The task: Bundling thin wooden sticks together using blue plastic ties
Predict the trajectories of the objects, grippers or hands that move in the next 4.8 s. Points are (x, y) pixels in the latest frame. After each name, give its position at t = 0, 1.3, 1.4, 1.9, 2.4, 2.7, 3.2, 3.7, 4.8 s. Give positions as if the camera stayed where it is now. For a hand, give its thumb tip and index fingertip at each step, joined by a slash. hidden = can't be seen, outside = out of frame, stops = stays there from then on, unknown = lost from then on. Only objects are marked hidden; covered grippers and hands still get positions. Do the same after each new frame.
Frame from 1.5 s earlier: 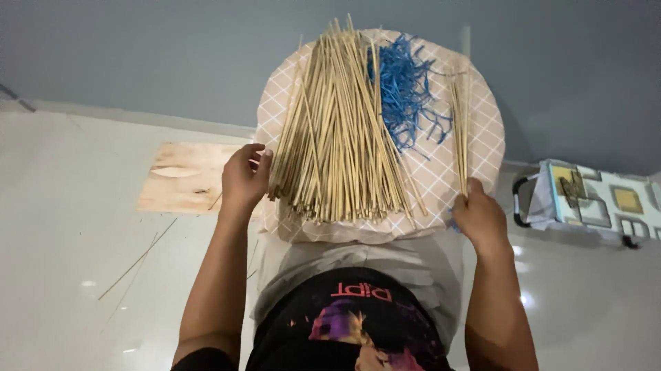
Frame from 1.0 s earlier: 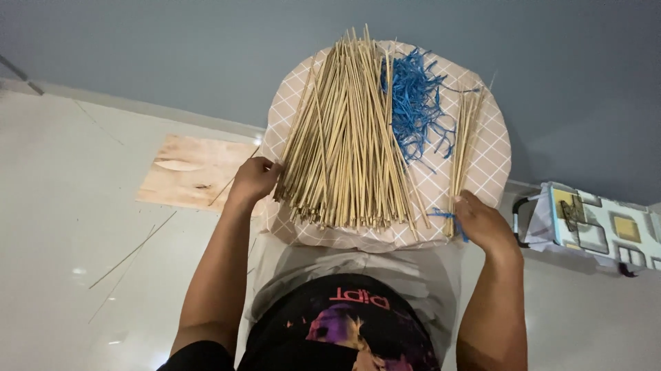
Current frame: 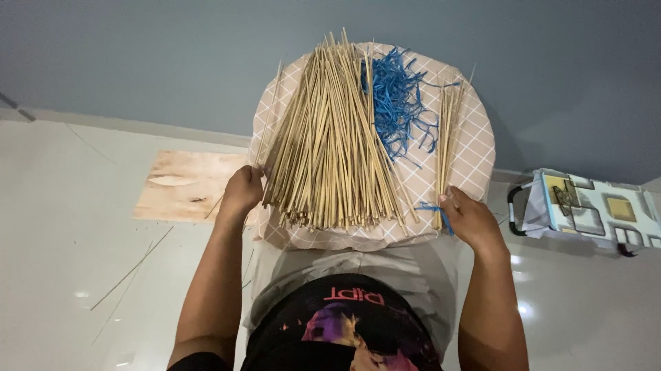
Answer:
bunch of thin wooden sticks: (268, 129) (474, 144) (450, 138) (441, 137) (425, 134) (389, 131) (421, 125) (460, 135) (477, 161)
left hand: (256, 170)/(261, 178) (376, 224)/(375, 229) (376, 227)/(371, 241) (367, 225)/(367, 235) (362, 224)/(367, 231) (351, 218)/(354, 235) (359, 221)/(362, 238) (372, 229)/(370, 241) (366, 225)/(367, 240)
right hand: (443, 193)/(454, 191) (391, 214)/(378, 213) (388, 209)/(376, 224) (382, 210)/(380, 231) (378, 212)/(375, 231) (377, 214)/(377, 230) (388, 205)/(383, 206) (386, 209)/(381, 214) (400, 208)/(391, 200)

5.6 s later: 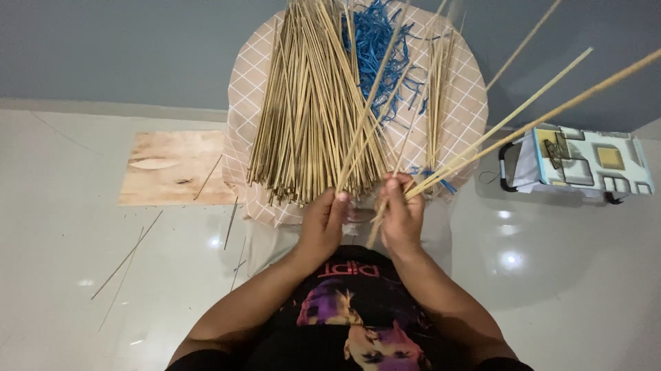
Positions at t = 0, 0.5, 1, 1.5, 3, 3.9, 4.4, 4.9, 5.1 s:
bunch of thin wooden sticks: (475, 139) (480, 127) (483, 122) (544, 109) (479, 79) (523, 130) (459, 30) (456, 36) (458, 41)
left hand: (343, 194)/(352, 207) (361, 207)/(364, 223) (367, 214)/(364, 219) (271, 163)/(272, 159) (342, 193)/(343, 197) (342, 199)/(347, 189) (276, 154)/(266, 159) (280, 162)/(278, 166) (272, 165)/(268, 168)
right hand: (395, 179)/(388, 176) (394, 179)/(375, 181) (391, 179)/(376, 190) (520, 104)/(488, 125) (374, 151)/(362, 143) (422, 143)/(410, 143) (418, 109)/(412, 132) stops

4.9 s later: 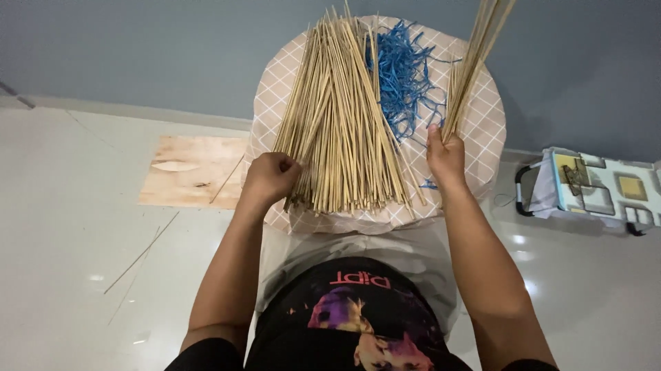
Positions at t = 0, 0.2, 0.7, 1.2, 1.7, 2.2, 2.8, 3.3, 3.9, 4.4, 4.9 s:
bunch of thin wooden sticks: (472, 62) (474, 66) (477, 64) (511, 125) (531, 122) (588, 114) (488, 64) (368, 92) (300, 106) (263, 100) (237, 125)
left hand: (298, 171)/(295, 175) (290, 173)/(285, 176) (248, 181)/(242, 186) (373, 213)/(372, 208) (367, 209)/(368, 208) (352, 212)/(355, 199) (362, 211)/(359, 188) (377, 169)/(389, 168) (372, 178)/(359, 185) (353, 169)/(340, 181) (323, 168)/(319, 190)
right hand: (434, 127)/(426, 146) (434, 127)/(426, 147) (434, 127)/(424, 146) (403, 181)/(391, 176) (437, 173)/(411, 172) (517, 126)/(488, 144) (420, 133)/(414, 154) (363, 213)/(362, 209) (360, 213)/(357, 227) (352, 215)/(349, 225) (349, 218)/(351, 222)

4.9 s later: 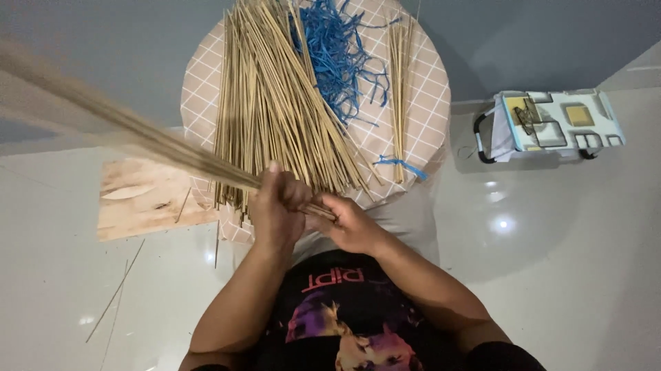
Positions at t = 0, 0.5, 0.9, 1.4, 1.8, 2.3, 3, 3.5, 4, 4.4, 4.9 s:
bunch of thin wooden sticks: (155, 141) (135, 149) (135, 143) (142, 121) (143, 129) (128, 128) (104, 141) (118, 136) (124, 128) (97, 124) (96, 141)
left hand: (270, 165)/(271, 188) (259, 161)/(273, 193) (259, 155)/(276, 180) (279, 159)/(290, 190) (280, 160)/(286, 185) (274, 160)/(283, 184) (269, 160)/(280, 193) stops
right hand: (304, 212)/(309, 216) (317, 203)/(312, 209) (316, 197)/(319, 207) (323, 197)/(318, 214) (319, 201)/(320, 216) (319, 198)/(313, 209) (320, 198)/(310, 201) (320, 204)/(310, 209) (321, 205)/(315, 215) (319, 212)/(318, 222) (319, 212)/(310, 211)

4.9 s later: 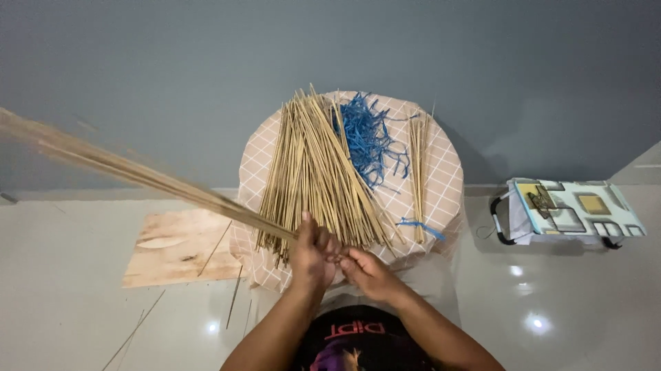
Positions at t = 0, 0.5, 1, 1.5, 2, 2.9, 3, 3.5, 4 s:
bunch of thin wooden sticks: (176, 185) (188, 183) (178, 195) (195, 194) (192, 199) (231, 255) (246, 269) (249, 250) (256, 263)
left hand: (303, 214)/(311, 242) (299, 216)/(312, 237) (311, 213)/(315, 235) (318, 218)/(314, 234) (301, 214)/(312, 237) (358, 257)/(354, 250) (348, 251)/(338, 233) (327, 228)/(315, 230) (322, 240)/(310, 242)
right hand: (343, 264)/(334, 262) (344, 260)/(340, 273) (342, 262)/(336, 261) (346, 262)/(337, 257) (345, 259)/(349, 268) (352, 259)/(363, 262) (350, 260)/(355, 261) (386, 164)/(383, 160) (373, 139)/(370, 142)

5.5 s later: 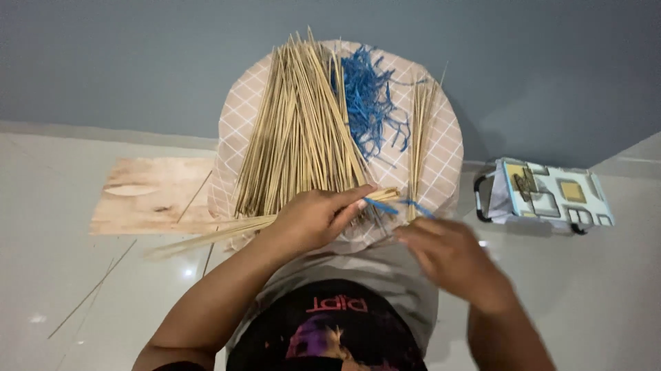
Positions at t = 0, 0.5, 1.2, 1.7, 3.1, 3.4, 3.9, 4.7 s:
bunch of thin wooden sticks: (271, 221) (273, 237) (285, 244) (265, 251) (307, 121) (321, 125) (341, 127) (325, 142)
blue plastic tie: (376, 205) (385, 231) (386, 252) (357, 232) (355, 237) (360, 244) (363, 243) (359, 216)
left hand: (356, 209)/(374, 188) (371, 238)/(382, 219) (376, 253)/(390, 233) (348, 228)/(362, 205) (359, 239)/(369, 229) (365, 243)/(377, 230) (368, 247)/(381, 236) (354, 222)/(356, 198)
right hand: (410, 238)/(398, 236) (385, 195)/(379, 199) (416, 241)/(402, 234) (364, 239)/(357, 230) (360, 253)/(358, 245) (360, 252)/(359, 244) (368, 244)/(365, 239) (361, 226)/(356, 219)

